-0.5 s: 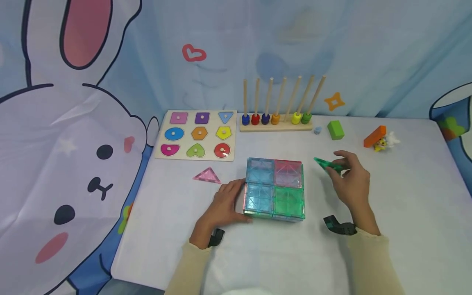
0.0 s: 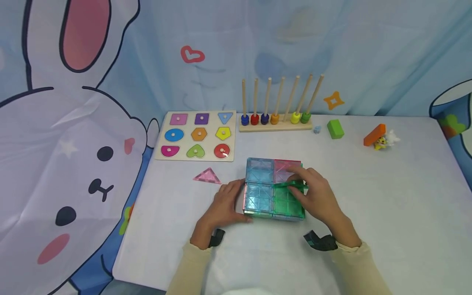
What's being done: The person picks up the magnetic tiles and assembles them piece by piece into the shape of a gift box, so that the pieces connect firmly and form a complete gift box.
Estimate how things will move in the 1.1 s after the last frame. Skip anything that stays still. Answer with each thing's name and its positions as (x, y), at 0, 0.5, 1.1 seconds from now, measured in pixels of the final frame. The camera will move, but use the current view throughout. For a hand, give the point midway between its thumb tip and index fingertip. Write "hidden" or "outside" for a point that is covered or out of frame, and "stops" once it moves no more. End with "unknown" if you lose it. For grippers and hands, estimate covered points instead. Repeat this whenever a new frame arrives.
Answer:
pink triangular magnetic tile: (208, 176) (211, 177) (221, 180)
right hand: (295, 179) (326, 188) (328, 195)

